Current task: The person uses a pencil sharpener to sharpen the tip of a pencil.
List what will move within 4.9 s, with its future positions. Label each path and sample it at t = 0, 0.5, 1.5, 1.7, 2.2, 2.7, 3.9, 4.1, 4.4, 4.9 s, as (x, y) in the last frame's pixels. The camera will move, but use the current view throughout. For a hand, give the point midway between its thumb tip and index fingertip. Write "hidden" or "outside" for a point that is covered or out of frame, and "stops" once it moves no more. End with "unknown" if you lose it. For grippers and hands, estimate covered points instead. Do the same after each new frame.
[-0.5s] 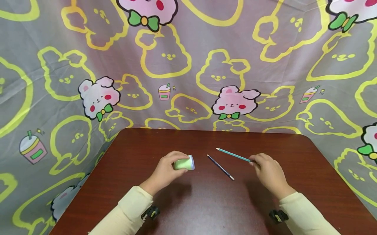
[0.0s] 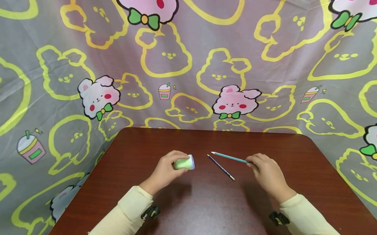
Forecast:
green pencil sharpener: (184, 163) (185, 163) (187, 164) (187, 165) (187, 166) (188, 166) stops
teal pencil: (232, 158) (226, 161) (220, 164) (220, 164) (219, 165) (220, 165) (213, 165) stops
left hand: (188, 165) (189, 165) (191, 166) (191, 166) (192, 168) (192, 168) (194, 170) stops
right hand: (247, 164) (242, 165) (236, 166) (235, 167) (233, 164) (236, 165) (229, 164) stops

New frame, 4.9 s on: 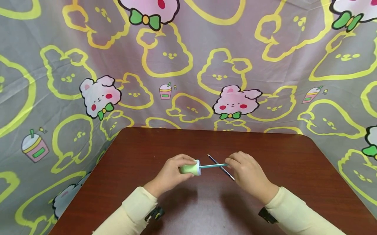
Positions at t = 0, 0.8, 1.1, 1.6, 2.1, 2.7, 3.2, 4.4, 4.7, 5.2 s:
right hand: (228, 165) (228, 165) (226, 168) (222, 172) (228, 164) (226, 169) (223, 167) (228, 176) (227, 174) (227, 165)

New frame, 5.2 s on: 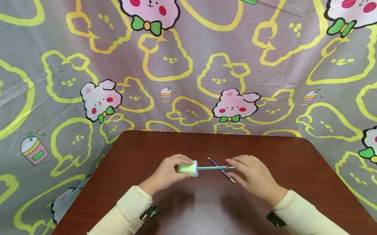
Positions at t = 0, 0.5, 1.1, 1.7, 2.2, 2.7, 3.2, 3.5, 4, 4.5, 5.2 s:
right hand: (227, 167) (228, 169) (226, 172) (229, 169) (227, 179) (226, 163) (232, 167) (228, 167) (227, 172) (231, 166) (228, 176)

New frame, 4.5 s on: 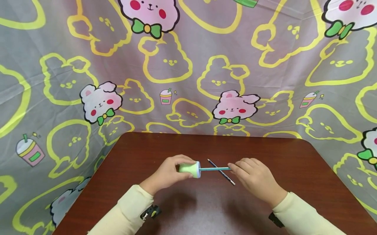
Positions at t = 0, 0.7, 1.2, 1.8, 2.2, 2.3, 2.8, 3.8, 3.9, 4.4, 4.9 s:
teal pencil: (214, 169) (215, 173) (214, 171) (214, 171) (214, 171) (215, 173) (213, 171) (217, 177) (216, 175) (213, 169) (213, 172)
right hand: (231, 168) (228, 178) (227, 171) (230, 170) (227, 173) (228, 178) (225, 168) (230, 180) (230, 180) (226, 166) (229, 171)

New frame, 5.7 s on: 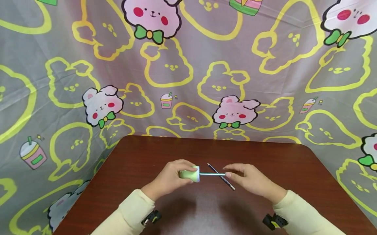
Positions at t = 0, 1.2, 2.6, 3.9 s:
teal pencil: (214, 174) (217, 181) stops
right hand: (225, 174) (230, 188) (226, 182) (229, 180)

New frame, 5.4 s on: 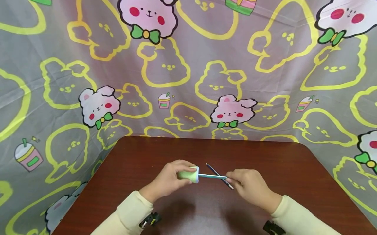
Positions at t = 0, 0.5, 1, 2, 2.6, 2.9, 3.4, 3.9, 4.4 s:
right hand: (225, 180) (225, 178) (227, 171) (224, 176) (228, 174) (226, 180) (226, 183) (227, 171) (226, 181)

